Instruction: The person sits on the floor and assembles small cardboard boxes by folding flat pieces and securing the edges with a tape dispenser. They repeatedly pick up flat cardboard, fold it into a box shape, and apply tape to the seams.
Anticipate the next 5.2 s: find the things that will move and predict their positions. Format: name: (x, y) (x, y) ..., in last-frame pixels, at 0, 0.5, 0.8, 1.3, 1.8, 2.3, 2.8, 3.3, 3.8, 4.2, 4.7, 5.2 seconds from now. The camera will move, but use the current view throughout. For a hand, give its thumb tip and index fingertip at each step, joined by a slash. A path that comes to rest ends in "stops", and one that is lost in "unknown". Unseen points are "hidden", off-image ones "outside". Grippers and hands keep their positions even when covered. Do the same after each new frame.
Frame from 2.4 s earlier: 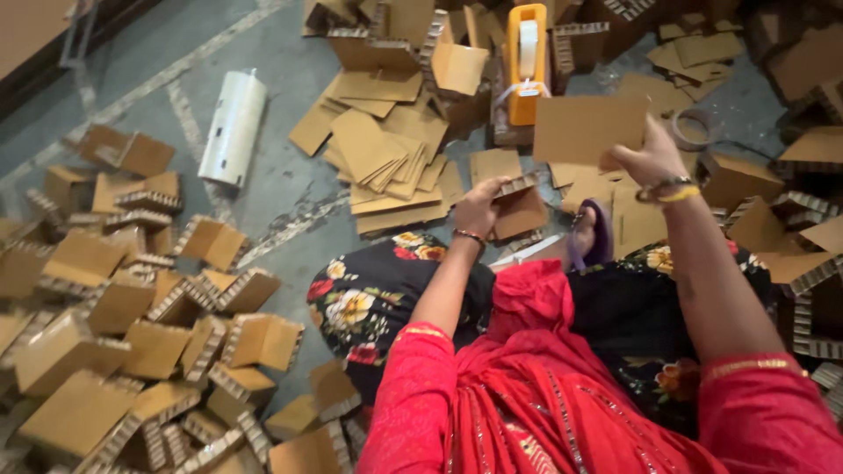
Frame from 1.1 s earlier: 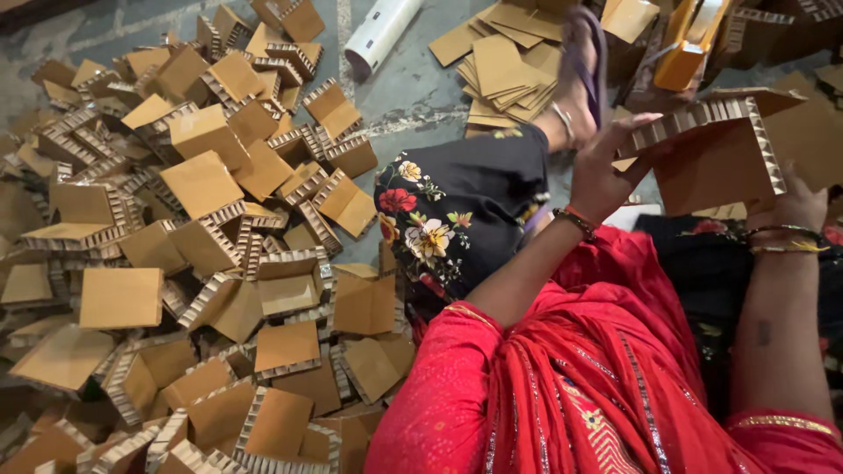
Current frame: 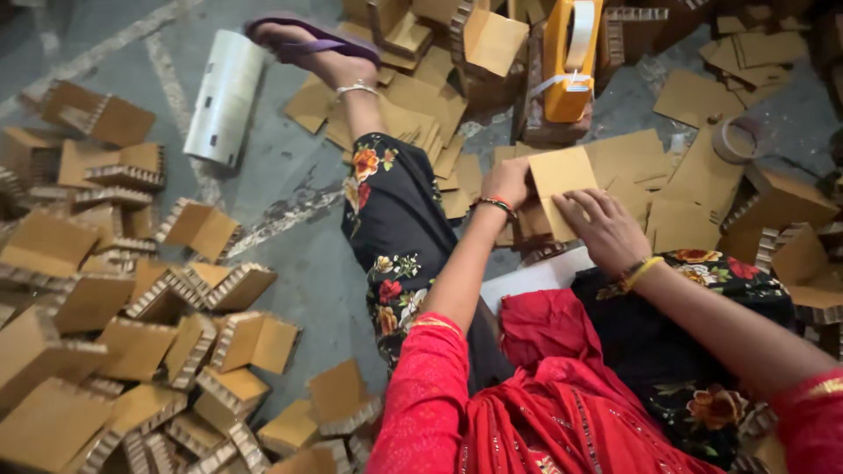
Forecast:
L-shaped honeycomb cardboard piece: (540, 211) (550, 192) (545, 190) (555, 193) (552, 177) (553, 164) (550, 147) (551, 150) (558, 177) (519, 144) (532, 169) (552, 159)
left hand: (531, 179)/(541, 158) (531, 198)/(544, 169) (519, 193)/(540, 169) (527, 190)/(545, 167) (528, 161)/(536, 146) (528, 146)/(545, 130) (527, 129)/(544, 115) (529, 135)/(547, 122) (542, 185)/(548, 169) (499, 169)/(482, 158) (527, 172)/(513, 145) (532, 165)/(535, 135)
right hand: (583, 229)/(557, 195) (547, 241)/(535, 200) (558, 195)/(564, 158) (561, 195)/(565, 165) (560, 179)/(566, 156) (576, 49)/(579, 64) (564, 161)/(561, 169) (560, 104)/(567, 104) (567, 158)/(570, 139) (539, 167)/(550, 138) (540, 171)/(537, 144) (592, 46)/(599, 52)

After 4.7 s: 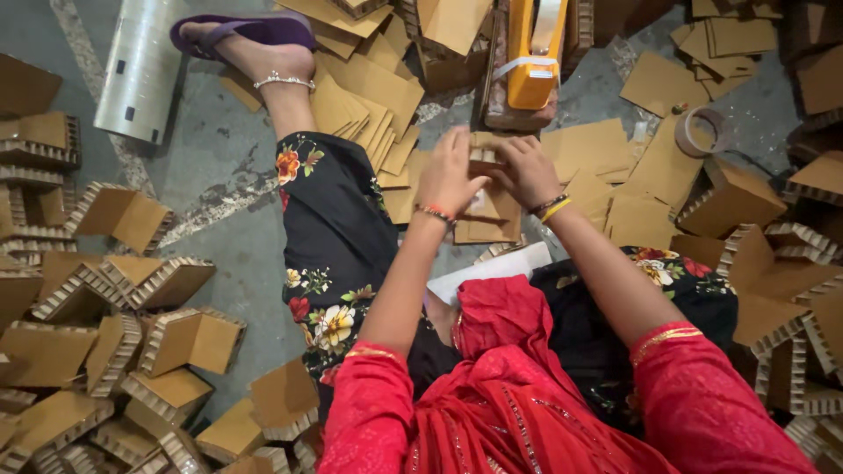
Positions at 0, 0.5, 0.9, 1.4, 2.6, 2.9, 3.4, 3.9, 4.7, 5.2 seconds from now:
L-shaped honeycomb cardboard piece: (487, 171) (509, 158) (507, 163) (518, 159) (507, 170) (502, 148) (506, 150) (520, 134) (533, 175) (527, 179)
left hand: (481, 175)/(468, 147) (489, 163)/(492, 132) (491, 142)/(503, 130) (497, 134)/(510, 125) (493, 153)/(501, 125) (481, 144)/(489, 123) (485, 140)/(492, 120) (497, 125)/(496, 95) (512, 178)/(519, 155) (509, 194)/(512, 186)
right hand: (496, 172)/(492, 144) (552, 41)/(560, 47) (535, 139)/(536, 159) (521, 160)/(552, 135) (511, 168)/(516, 133) (517, 126)/(526, 115) (538, 66)/(537, 84) (525, 142)/(539, 160) (542, 158)/(541, 154) (536, 154)/(528, 144)

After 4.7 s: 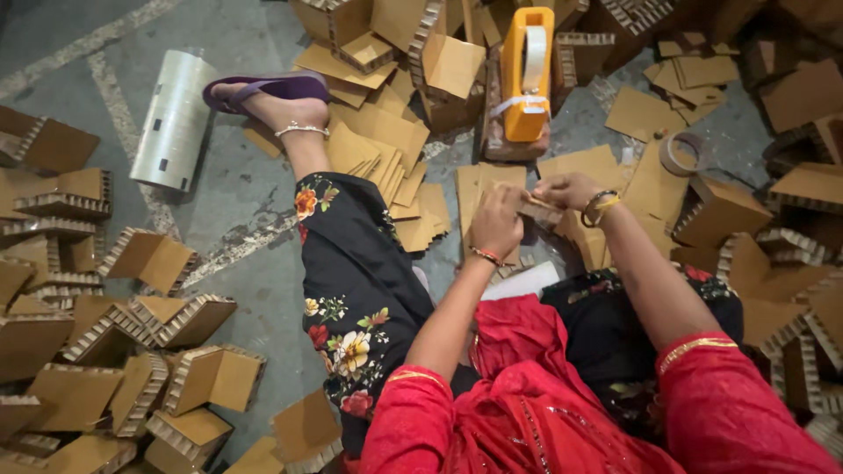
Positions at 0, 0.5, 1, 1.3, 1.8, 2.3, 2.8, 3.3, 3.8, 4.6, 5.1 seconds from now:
L-shaped honeycomb cardboard piece: (533, 211) (528, 213) (549, 270) hidden hidden hidden hidden hidden hidden hidden hidden
L-shaped honeycomb cardboard piece: (722, 213) (722, 213) (722, 213) (722, 213) (730, 211) (581, 168) (518, 237) stops
left hand: (514, 213)/(520, 192) (514, 228)/(516, 220) (487, 219)/(494, 219) (499, 231)/(493, 227) (497, 221)/(487, 221) (494, 245)/(469, 215) (473, 245)/(458, 220) (483, 236)/(475, 216) (502, 181)/(504, 177) (503, 177)/(498, 193) (499, 227)/(506, 208)
right hand: (540, 195)/(539, 192) (535, 191)/(527, 183) (555, 243)/(557, 219) (691, 109)/(671, 90) (709, 200)/(756, 176) (605, 176)/(620, 152) (532, 228)/(537, 189) (533, 219)/(532, 202) (534, 224)/(522, 209) (530, 213)/(517, 182) (566, 187)/(574, 145)

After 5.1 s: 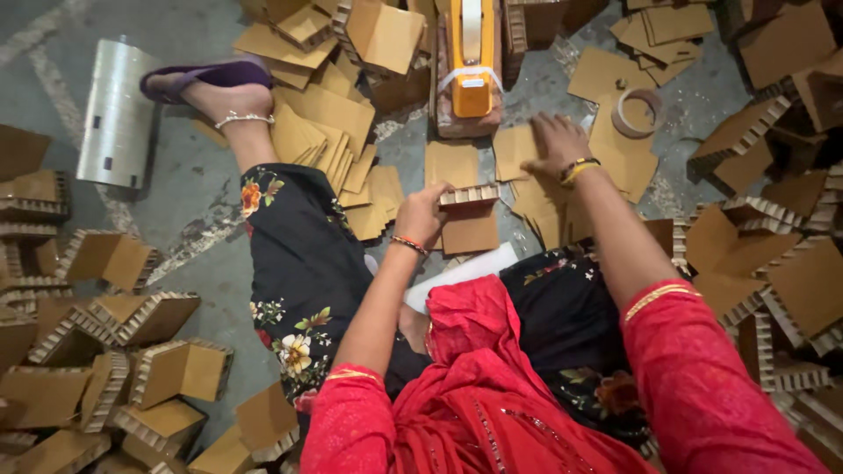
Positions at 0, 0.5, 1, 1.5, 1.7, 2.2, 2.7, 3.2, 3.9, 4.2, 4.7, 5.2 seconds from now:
L-shaped honeycomb cardboard piece: (469, 217) (464, 215) (462, 214) (469, 209) (470, 210) (467, 206) (459, 205) (462, 198) (466, 180) (467, 182) (475, 181) (452, 179)
flat brown cardboard sheet: (529, 149) (526, 147) (547, 122) (475, 231) (474, 230) (465, 227) (460, 228) hidden hidden hidden hidden hidden
left hand: (446, 210)/(452, 189) (444, 209)/(446, 186) (442, 211)/(441, 190) (442, 208)/(451, 188) (444, 216)/(453, 194) (455, 207)/(446, 186) (456, 210)/(440, 172) (440, 187)/(454, 169) (448, 159)/(464, 143) (448, 160)/(464, 144) (453, 177)/(472, 160) (425, 189)/(427, 180)
right hand: (521, 161)/(528, 116) (529, 175)/(525, 118) (543, 132)/(552, 120) (478, 213)/(489, 179) (475, 207)/(486, 182) (466, 210)/(481, 182) (462, 204)/(474, 181) (508, 81)/(509, 78) (487, 164)/(487, 176) (485, 170)/(501, 161) (490, 154)/(493, 149) (488, 159)/(478, 156)

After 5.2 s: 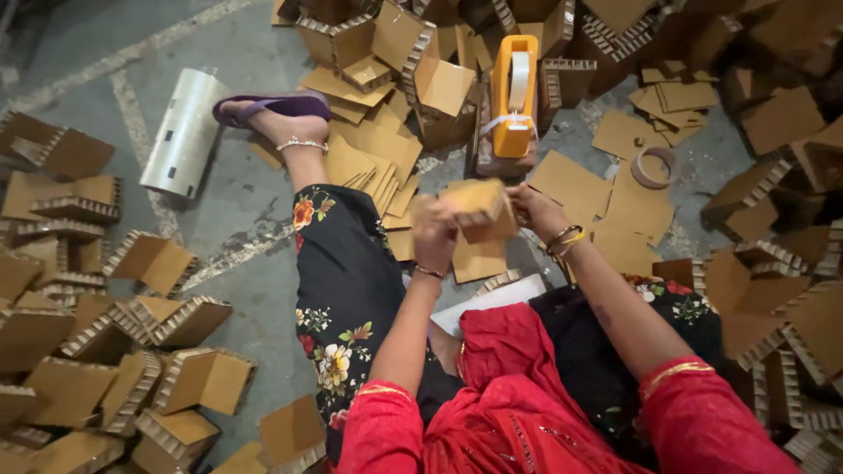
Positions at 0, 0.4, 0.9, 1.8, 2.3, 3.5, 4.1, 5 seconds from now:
L-shaped honeycomb cardboard piece: (479, 211) (491, 201) (476, 217) (502, 215) (507, 203) (483, 225) (487, 214) (498, 197)
left hand: (453, 220)/(456, 210) (468, 270)/(451, 268) (473, 211)/(471, 195) (483, 209)/(488, 186) (484, 188)/(495, 174) (476, 202)/(483, 188) (490, 212)/(493, 192) (484, 188)/(494, 175)
right hand: (511, 197)/(501, 194) (506, 195)/(512, 175) (483, 219)/(484, 193) (524, 202)/(525, 217) (504, 196)/(528, 185) (492, 219)/(494, 194) (519, 103)/(525, 112) (500, 202)/(518, 193)

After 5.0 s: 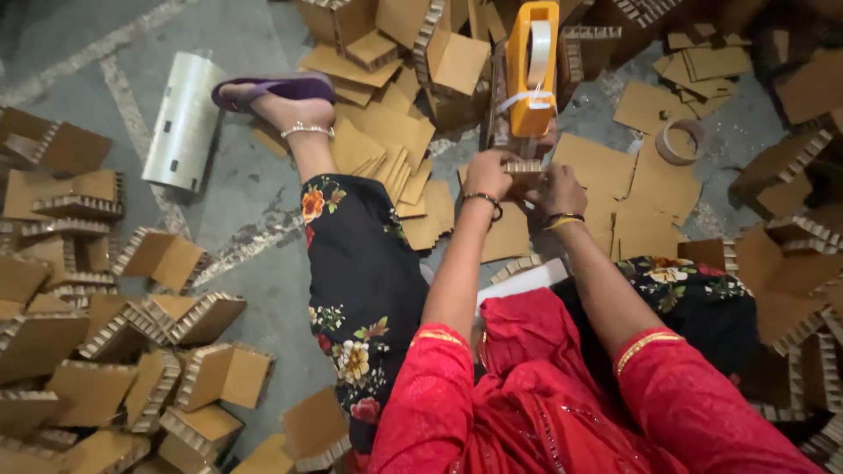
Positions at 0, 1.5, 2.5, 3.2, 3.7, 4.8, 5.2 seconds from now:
L-shaped honeycomb cardboard piece: (522, 180) (531, 207) (583, 257) hidden hidden hidden hidden
L-shaped honeycomb cardboard piece: (780, 175) (780, 175) (780, 175) (773, 178) (517, 233) (497, 238) (496, 229)
left hand: (507, 171)/(517, 157) (521, 223)/(536, 207) (505, 212)/(502, 192) (490, 232)/(477, 195) (479, 214)/(471, 183) (498, 236)/(498, 209) (477, 219)/(482, 203)
right hand: (522, 186)/(542, 175) (543, 190)/(544, 191) (582, 201)/(582, 210) (777, 171)/(810, 146) (548, 215)/(549, 206) (490, 227)/(486, 210) (565, 183)/(588, 135)

